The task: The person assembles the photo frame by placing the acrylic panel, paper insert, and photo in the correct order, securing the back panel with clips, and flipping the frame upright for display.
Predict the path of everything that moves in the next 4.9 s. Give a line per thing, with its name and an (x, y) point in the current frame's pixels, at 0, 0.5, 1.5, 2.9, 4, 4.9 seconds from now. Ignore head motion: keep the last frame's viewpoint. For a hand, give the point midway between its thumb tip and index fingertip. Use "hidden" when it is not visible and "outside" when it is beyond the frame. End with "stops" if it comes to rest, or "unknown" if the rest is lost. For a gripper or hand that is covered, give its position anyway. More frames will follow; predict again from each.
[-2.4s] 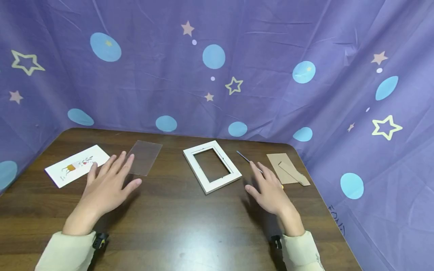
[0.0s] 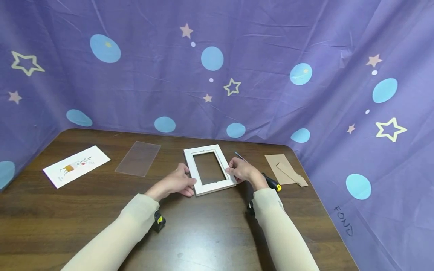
white photo frame: (209, 169) (206, 171) (197, 179) (194, 185) stops
left hand: (188, 177) (184, 178) (172, 185) (168, 190) (163, 182) (128, 158)
right hand: (223, 170) (221, 175) (212, 186) (209, 192) stops

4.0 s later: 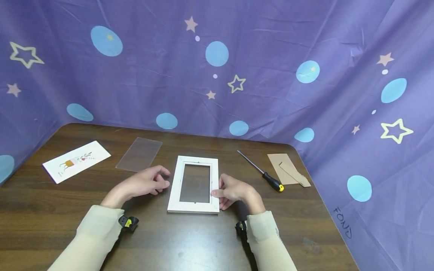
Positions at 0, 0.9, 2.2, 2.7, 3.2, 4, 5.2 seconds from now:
clear acrylic panel: (140, 154) (141, 155) (142, 158) (145, 158) (148, 155) (180, 162) (195, 179)
left hand: (164, 180) (129, 155) (125, 160) (127, 157) (133, 152) (164, 164) (181, 180)

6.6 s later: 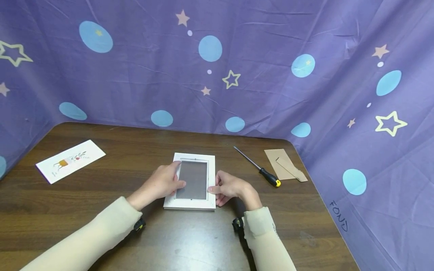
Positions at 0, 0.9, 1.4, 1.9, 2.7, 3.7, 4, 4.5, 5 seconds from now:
left hand: (178, 171) (178, 171) (178, 175) (179, 177) (180, 179) (170, 169) (137, 157) (78, 158) (70, 163)

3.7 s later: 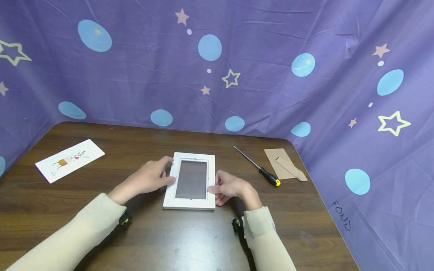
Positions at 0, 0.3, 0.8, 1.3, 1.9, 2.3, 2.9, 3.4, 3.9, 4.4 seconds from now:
white deer picture card: (71, 160) (71, 160) (76, 158) (74, 160) (79, 160) (84, 161) (97, 154) (121, 150) (155, 155) (177, 168)
left hand: (169, 169) (136, 157) (77, 158) (69, 162) (74, 167) (80, 168) (90, 159) (106, 147) (140, 149) (161, 162)

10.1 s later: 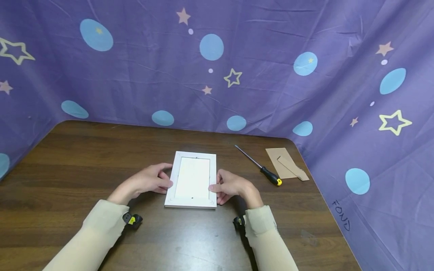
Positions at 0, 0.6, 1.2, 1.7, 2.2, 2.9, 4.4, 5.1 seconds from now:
brown back panel with stand: (285, 163) (285, 163) (285, 163) (285, 163) (285, 163) (284, 163) (291, 166) (281, 149)
right hand: (208, 187) (209, 186) (208, 186) (220, 174) (264, 151) (281, 162) (292, 164) (282, 145)

